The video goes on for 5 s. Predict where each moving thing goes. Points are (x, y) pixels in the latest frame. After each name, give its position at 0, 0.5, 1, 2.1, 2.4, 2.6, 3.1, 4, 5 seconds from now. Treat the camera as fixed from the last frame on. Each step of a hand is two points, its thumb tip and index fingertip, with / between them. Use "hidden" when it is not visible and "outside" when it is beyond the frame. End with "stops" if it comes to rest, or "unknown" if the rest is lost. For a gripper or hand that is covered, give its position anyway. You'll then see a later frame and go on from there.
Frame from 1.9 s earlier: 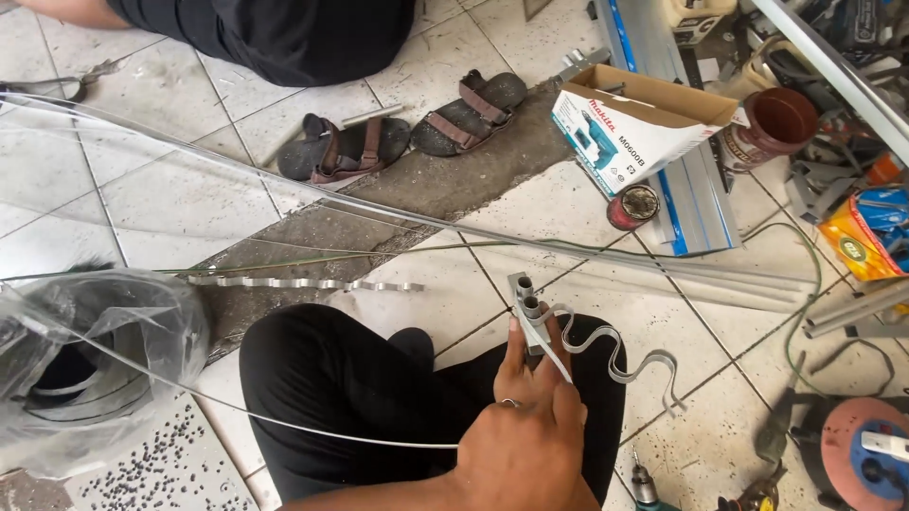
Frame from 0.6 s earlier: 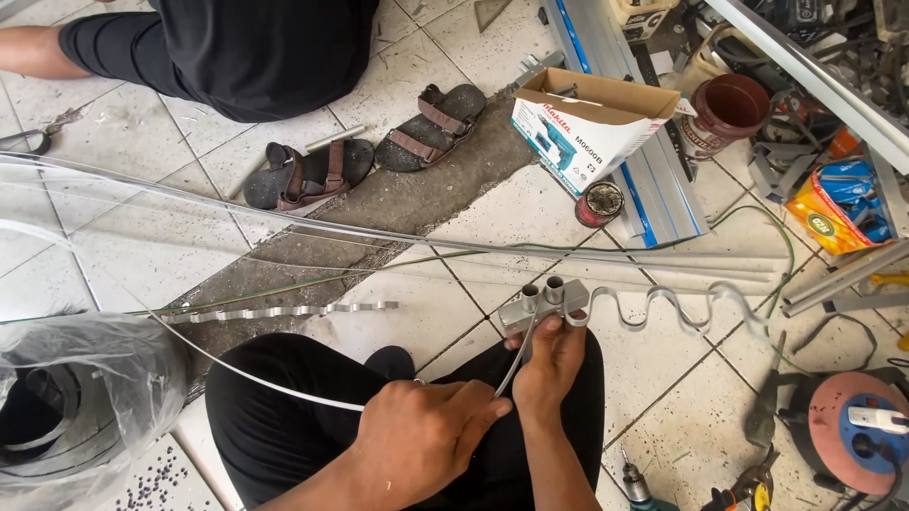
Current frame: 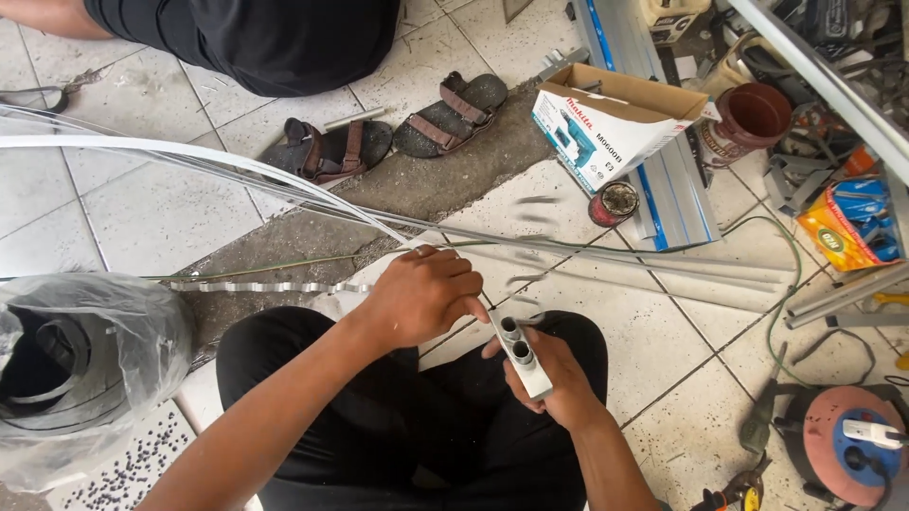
metal bending jig with two tubes: (520, 352) (550, 335) (518, 353) (544, 373) (544, 374) (541, 371) (543, 382) (558, 375) (560, 294)
long aluminium strip with wavy end: (486, 301) (511, 319) (490, 337) (510, 357) (510, 356) (512, 353) (509, 354) (519, 338) (558, 353)
left hand: (487, 311)/(464, 296) (488, 311)/(451, 301) (494, 337)/(452, 327) (495, 356)/(456, 342) (498, 354)/(456, 341) (497, 353)/(456, 342) (497, 354)/(456, 344) (504, 331)/(469, 324) (550, 421)/(537, 408)
right hand: (537, 328)/(492, 352) (572, 331)/(542, 316) (519, 382)/(512, 319) (559, 382)/(554, 346) (561, 384)/(548, 362) (552, 388)/(545, 354) (559, 402)/(549, 366) (571, 397)/(561, 360) (548, 299)/(571, 286)

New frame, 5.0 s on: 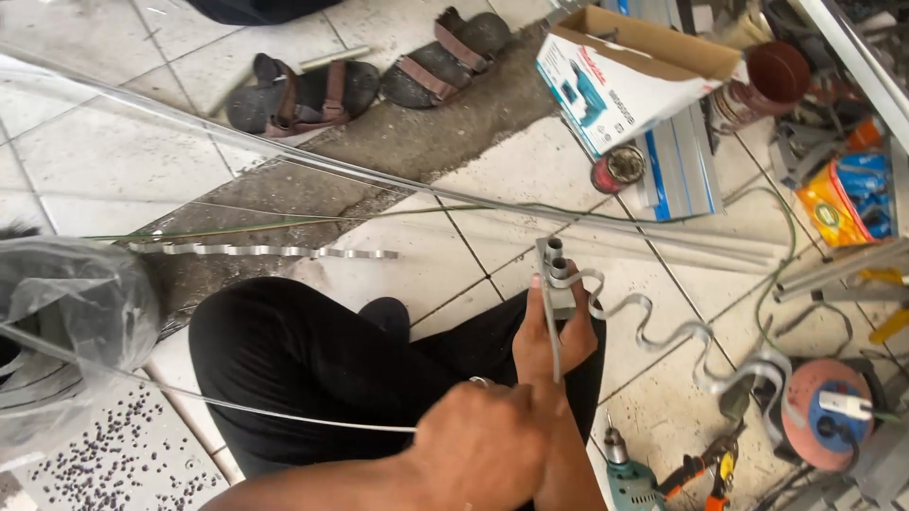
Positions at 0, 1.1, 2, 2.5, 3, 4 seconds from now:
metal bending jig with two tubes: (555, 278) (584, 276) (616, 295) (618, 322) (573, 380) (594, 366)
long aluminium strip with wavy end: (554, 348) (573, 344) (585, 348) (586, 382) (531, 351) (536, 346)
left hand: (545, 420)/(530, 406) (528, 402)/(543, 359) (530, 400)/(548, 372) (515, 402)/(548, 377) (503, 317)/(478, 291) (502, 329)/(459, 308)
right hand: (541, 283)/(567, 270) (600, 285)/(606, 272) (621, 313)/(623, 288) (644, 330)/(621, 303) (592, 361)/(543, 356) (621, 376)/(582, 344)

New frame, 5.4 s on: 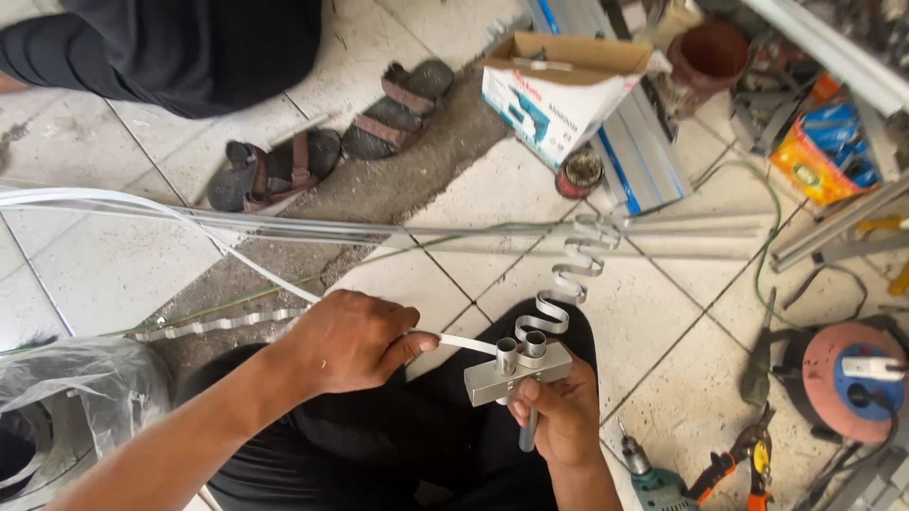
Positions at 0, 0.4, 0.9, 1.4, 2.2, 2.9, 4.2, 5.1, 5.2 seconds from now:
metal bending jig with two tubes: (517, 370) (535, 303) (481, 262) (522, 262) (540, 286) (518, 316) (481, 369) (534, 326) (520, 306)
long aluminium strip with wavy end: (466, 342) (449, 308) (487, 298) (479, 318) (502, 340) (466, 329) (457, 339) (433, 324) (444, 331)
left hand: (431, 343)/(392, 347) (385, 355)/(392, 335) (492, 360)/(485, 290) (458, 364)/(455, 358) (476, 372)/(454, 393) (429, 321)/(414, 320) (462, 335)/(425, 329) (376, 363)/(382, 351) (407, 390)/(409, 371)
right hand: (529, 388)/(520, 358) (531, 318)/(548, 299) (468, 288)/(495, 269) (544, 278)/(559, 256) (534, 302)/(552, 272) (543, 315)/(504, 318) (497, 392)/(503, 330) (525, 339)/(544, 320) (507, 317)/(532, 302)

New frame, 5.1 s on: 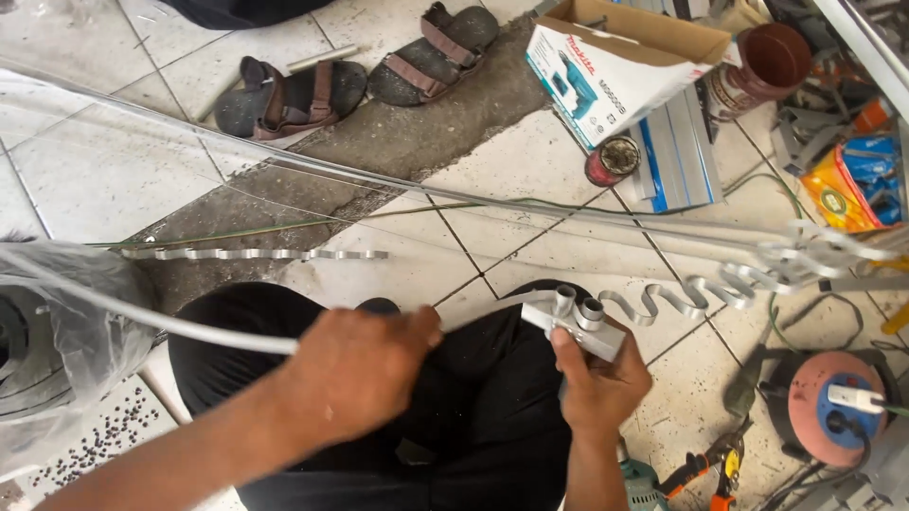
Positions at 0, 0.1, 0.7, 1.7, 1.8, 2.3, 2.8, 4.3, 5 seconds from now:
metal bending jig with two tubes: (572, 324) (560, 301) (519, 268) (592, 307) (594, 302) (576, 301) (529, 346) (505, 363) (534, 370)
long aluminium strip with wavy end: (480, 311) (490, 319) (509, 315) (549, 345) (557, 339) (571, 336) (487, 360) (475, 330) (505, 341)
left hand: (415, 344)/(422, 332) (444, 375)/(448, 356) (514, 389)/(516, 348) (505, 375)/(535, 322) (506, 379)/(550, 323) (513, 397)/(548, 348) (454, 339)/(433, 332) (495, 338)/(441, 324) (489, 335)/(422, 329)
right hand: (562, 336)/(584, 319) (544, 310)/(573, 299) (503, 291)/(530, 269) (587, 337)/(605, 293) (596, 325)/(610, 290) (600, 317)/(580, 292) (558, 333)/(515, 330) (539, 412)/(516, 340) (550, 389)/(532, 363)

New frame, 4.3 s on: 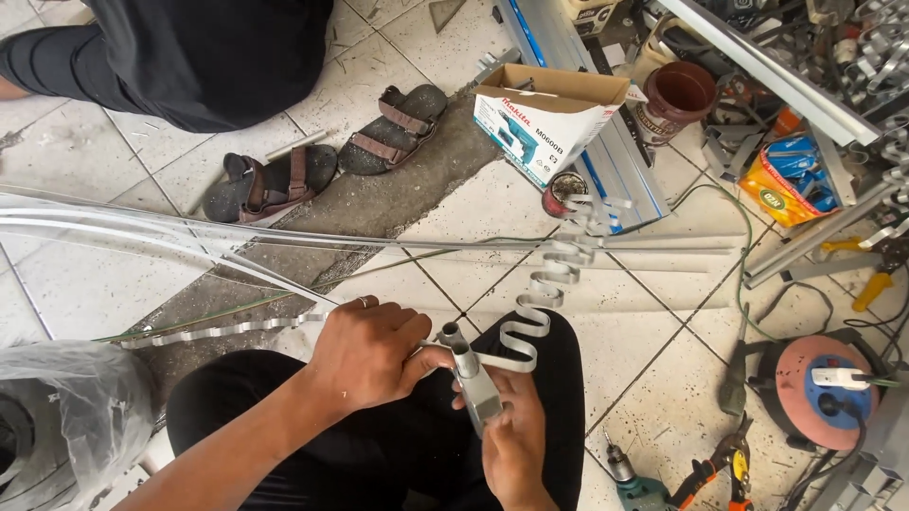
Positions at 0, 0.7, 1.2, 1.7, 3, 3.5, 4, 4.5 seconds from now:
metal bending jig with two tubes: (470, 375) (503, 382) (535, 346) (497, 300) (510, 305) (498, 309) (503, 312) (507, 318)
long aluminium strip with wavy end: (438, 346) (464, 352) (445, 318) (506, 351) (479, 335) (482, 351) (479, 355) (467, 360)
left hand: (455, 350)/(407, 346) (448, 347)/(390, 352) (403, 322)/(373, 336) (506, 409)/(495, 415) (452, 402)/(458, 355) (456, 407)/(458, 364) (443, 413)/(456, 388) (443, 417)/(446, 385)
right hand: (500, 412)/(482, 355) (519, 397)/(502, 377) (539, 363)/(538, 350) (482, 314)/(510, 291) (553, 332)/(523, 298) (512, 320)/(509, 300) (521, 322)/(509, 312) (527, 328)/(517, 310)

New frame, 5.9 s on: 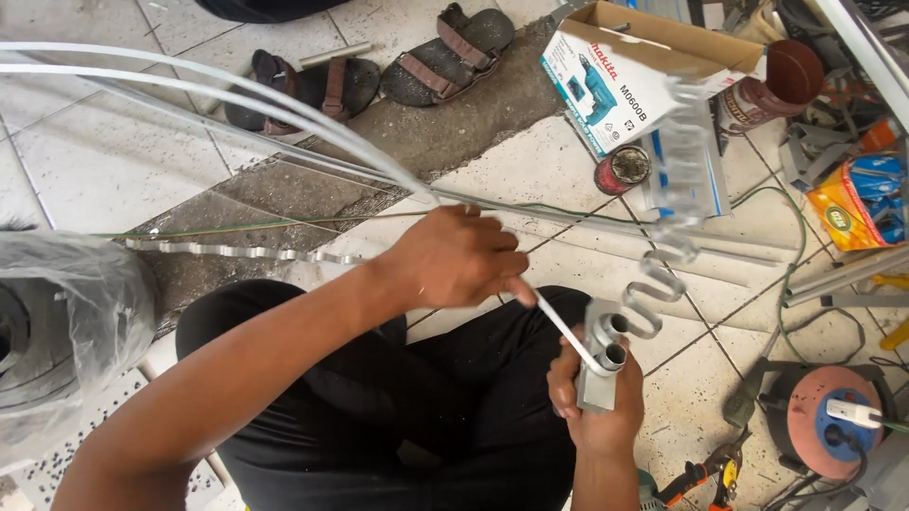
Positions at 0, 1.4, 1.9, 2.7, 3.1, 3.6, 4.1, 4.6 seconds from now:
metal bending jig with two tubes: (601, 355) (627, 390) (569, 296) (573, 300) (599, 306) (605, 298) (609, 292) (609, 331)
long aluminium strip with wavy end: (562, 329) (559, 337) (573, 332) (556, 341) (617, 358) (628, 338) (632, 333) (578, 335)
left hand: (532, 298)/(501, 271) (504, 320)/(476, 321) (555, 412)/(560, 311) (540, 387)/(542, 334) (579, 395)/(604, 350) (588, 381)/(620, 337) (603, 387)/(620, 348) (550, 308)/(528, 304)
right hand: (618, 347)/(567, 340) (620, 411)/(634, 388) (551, 306)/(579, 295) (593, 328)/(580, 296) (609, 314)/(607, 294) (601, 312)/(587, 304) (639, 305)/(610, 299) (644, 332)/(608, 313)

